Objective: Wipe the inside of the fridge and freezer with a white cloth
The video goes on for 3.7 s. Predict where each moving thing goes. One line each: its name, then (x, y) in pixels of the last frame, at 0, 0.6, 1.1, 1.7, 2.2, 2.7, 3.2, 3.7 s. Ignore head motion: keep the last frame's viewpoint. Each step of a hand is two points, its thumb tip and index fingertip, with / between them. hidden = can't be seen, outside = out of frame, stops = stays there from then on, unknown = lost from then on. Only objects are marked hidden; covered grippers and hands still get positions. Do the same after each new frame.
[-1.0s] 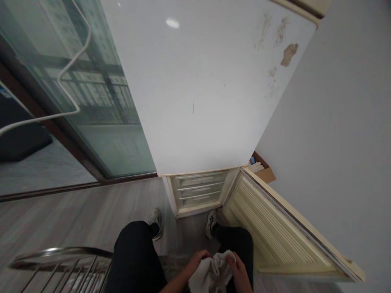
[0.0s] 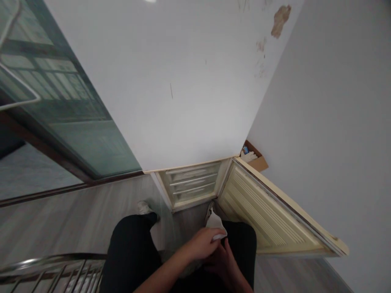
white cloth: (214, 226) (232, 231) (228, 236) stops
white plastic freezer drawer: (192, 173) (192, 173) (192, 173) (192, 173) (195, 175) (197, 184) stops
left hand: (218, 243)/(226, 236) (207, 223)/(209, 222) (186, 174)/(189, 176) (190, 168)/(193, 169) (192, 178)/(194, 179) (196, 195)/(197, 197) (196, 200)/(198, 200) (198, 200)/(198, 201)
right hand: (226, 240)/(210, 245) (240, 232)/(234, 229) (233, 240)/(232, 232) stops

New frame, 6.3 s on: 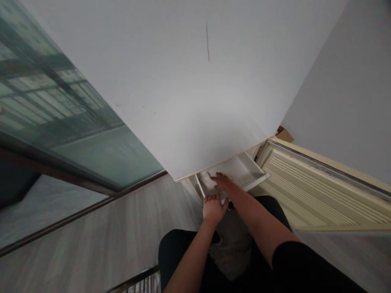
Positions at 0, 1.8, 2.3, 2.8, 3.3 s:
white cloth: (210, 181) (237, 186) (202, 179) (219, 171) (235, 164)
right hand: (211, 187)/(210, 178) (228, 189)/(231, 187) (204, 185)/(200, 181) unknown

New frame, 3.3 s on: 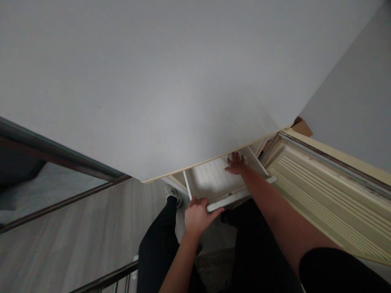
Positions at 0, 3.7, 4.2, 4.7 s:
white cloth: (235, 160) hidden hidden (189, 236)
left hand: (222, 209)/(207, 208) (213, 210)/(211, 199) (210, 263)/(214, 243) (184, 235)/(188, 223)

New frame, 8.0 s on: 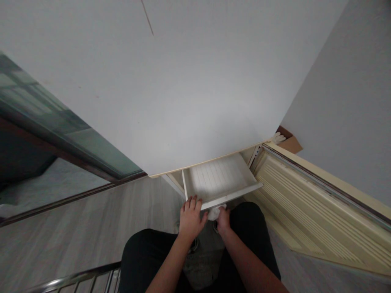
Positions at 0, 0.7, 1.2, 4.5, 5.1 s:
white cloth: (215, 212) (209, 214) hidden (240, 160) (261, 178)
right hand: (218, 208)/(219, 206) (202, 215)/(201, 214) unknown

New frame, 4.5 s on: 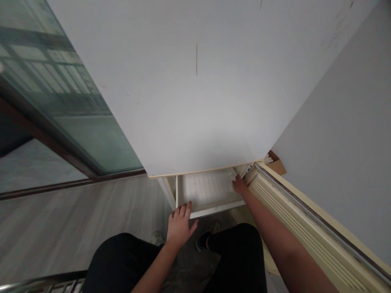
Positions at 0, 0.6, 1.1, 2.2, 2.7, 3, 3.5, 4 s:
white cloth: (233, 174) (250, 194) (252, 213) (204, 224) (233, 224) (224, 221) (227, 212) (224, 211)
white plastic freezer drawer: (210, 191) (210, 191) (210, 191) (210, 191) (210, 191) (212, 193) (210, 183) (207, 176)
left hand: (195, 218)/(190, 202) (198, 218)/(190, 204) (198, 217)/(190, 205) (197, 218)/(191, 209) (196, 218)/(191, 210) (203, 236)/(200, 217) (207, 219)/(203, 200) (204, 197)/(200, 180)
right hand: (233, 181)/(233, 176) (250, 200)/(248, 194) (242, 212)/(242, 205) (194, 224)/(192, 223) (234, 213)/(233, 213) (227, 213)/(228, 212) (224, 210)/(221, 209) (223, 208)/(222, 207)

